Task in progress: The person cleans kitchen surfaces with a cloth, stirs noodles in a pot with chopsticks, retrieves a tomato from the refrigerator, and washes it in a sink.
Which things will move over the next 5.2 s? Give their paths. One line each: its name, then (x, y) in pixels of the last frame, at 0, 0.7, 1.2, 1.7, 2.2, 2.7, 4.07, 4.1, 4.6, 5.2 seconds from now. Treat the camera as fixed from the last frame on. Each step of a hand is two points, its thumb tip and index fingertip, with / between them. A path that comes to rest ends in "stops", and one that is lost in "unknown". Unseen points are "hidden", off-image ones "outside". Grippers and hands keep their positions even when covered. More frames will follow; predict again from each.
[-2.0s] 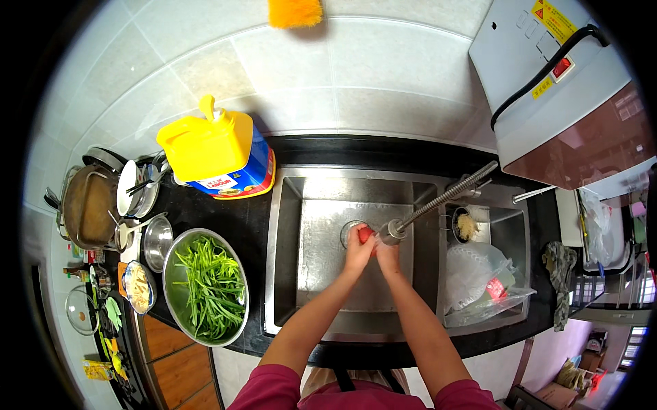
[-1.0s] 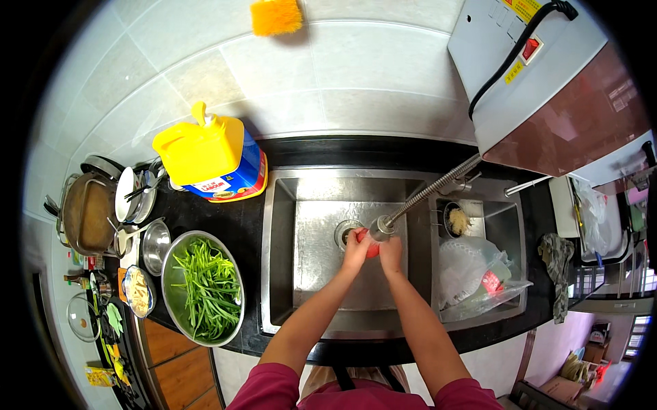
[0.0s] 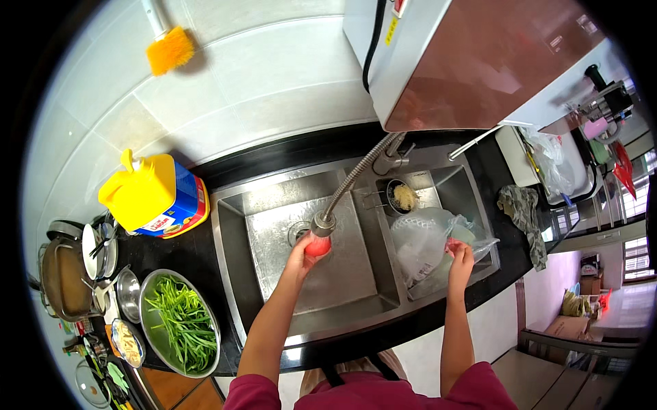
red tomato: (317, 244) (307, 237) (304, 241) (307, 241) (304, 237) (303, 241) (319, 239) (320, 239) (310, 241) (316, 244)
left hand: (310, 234)/(316, 229) (305, 238)/(300, 227) (305, 242)/(296, 227) (309, 244)/(300, 225) (308, 242)/(296, 224) (304, 243)/(296, 226) (309, 231)/(315, 227) (309, 232)/(315, 227) (304, 236)/(314, 236) (310, 231)/(319, 232)
right hand: (462, 244)/(455, 245) (310, 232)/(312, 224) (312, 237)/(309, 231) (317, 241)/(318, 236) (319, 237)/(321, 236) (317, 237)/(319, 235) (368, 242)/(369, 230) (352, 243)/(354, 228) (310, 222)/(302, 226) (316, 228)/(314, 223)

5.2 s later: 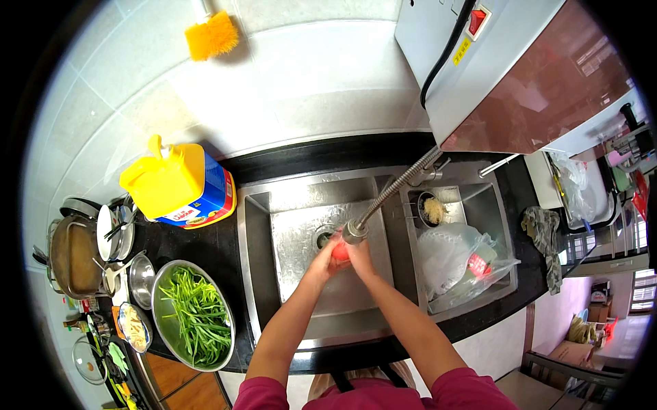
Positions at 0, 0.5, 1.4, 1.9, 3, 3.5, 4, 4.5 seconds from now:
left hand: (336, 235)/(344, 237) (339, 238)/(348, 242) (337, 237)/(345, 238) (344, 233)/(362, 246) (339, 231)/(351, 239) (338, 239)/(352, 245) (336, 239)/(344, 238) (328, 233)/(343, 231)
right hand: (343, 233)/(341, 228) (339, 232)/(335, 230) (340, 232)/(340, 232) (355, 227)/(349, 232) (340, 227)/(339, 227) (336, 231)/(333, 232) (338, 231)/(335, 233) (347, 226)/(339, 220)

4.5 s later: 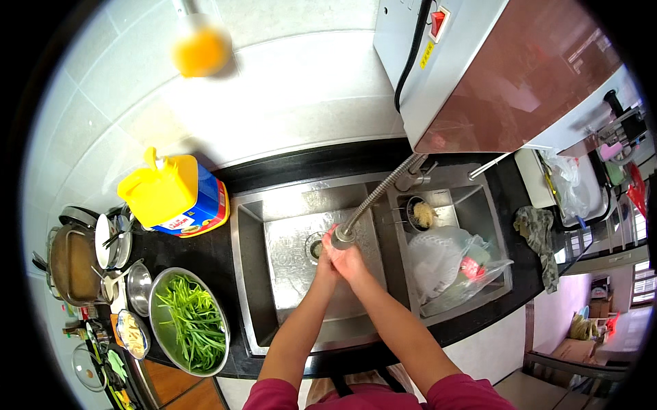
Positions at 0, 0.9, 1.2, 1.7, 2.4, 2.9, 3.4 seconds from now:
red tomato: hidden hidden (350, 237) (321, 249) (317, 267) (206, 308) (135, 334)
left hand: (322, 240)/(337, 238) (329, 242)/(341, 243) (340, 233)/(346, 235) (311, 245)/(324, 241) (325, 278)/(304, 258) (200, 309)/(200, 294) (129, 335)/(132, 327)
right hand: (340, 232)/(332, 227) (337, 243)/(328, 236) (353, 251)/(346, 245) (431, 164)/(434, 159) (349, 275)/(348, 268) (220, 271)/(217, 263) (109, 296)/(107, 290)

